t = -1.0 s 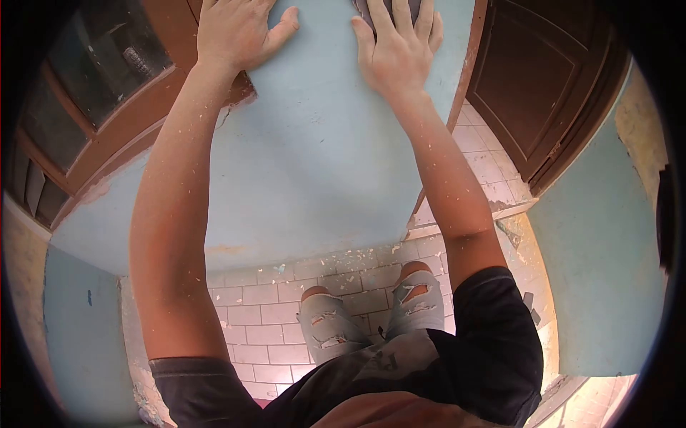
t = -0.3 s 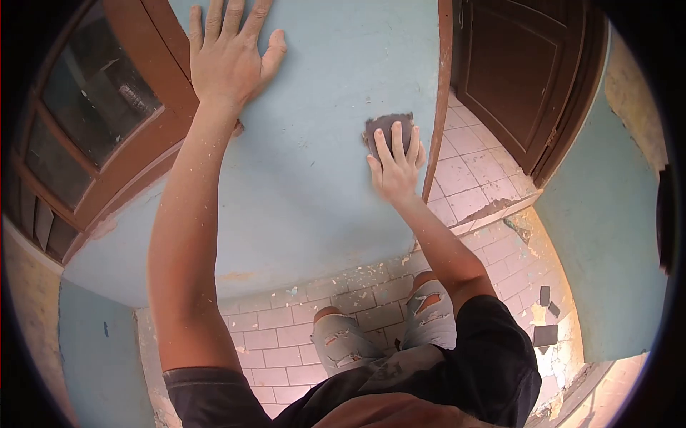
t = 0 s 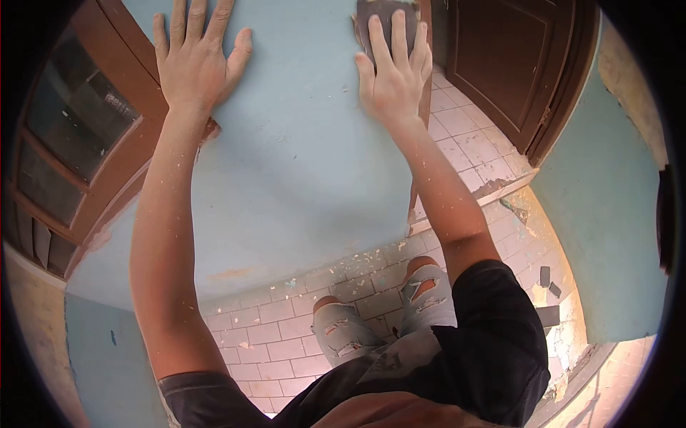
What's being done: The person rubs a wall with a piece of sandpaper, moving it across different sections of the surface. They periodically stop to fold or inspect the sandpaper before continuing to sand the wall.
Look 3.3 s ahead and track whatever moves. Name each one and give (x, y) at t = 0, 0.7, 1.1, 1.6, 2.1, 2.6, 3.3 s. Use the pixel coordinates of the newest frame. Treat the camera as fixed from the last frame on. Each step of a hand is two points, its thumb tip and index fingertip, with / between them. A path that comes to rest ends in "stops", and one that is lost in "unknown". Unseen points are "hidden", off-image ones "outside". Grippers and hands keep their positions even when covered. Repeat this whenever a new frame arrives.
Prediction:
dark sandpaper piece: (386, 29) (403, 92) (401, 144) (389, 140) (359, 122) (339, 85) outside
left hand: (236, 39)/outside (233, 41)/outside (228, 40)/outside (239, 44)/outside (238, 29)/outside (213, 43)/(178, 13) (209, 91)/(173, 50)
right hand: (359, 63)/(373, 32) (380, 112)/(392, 85) (383, 148)/(390, 124) (369, 152)/(374, 127) (341, 140)/(340, 111) (330, 103)/(322, 69) outside

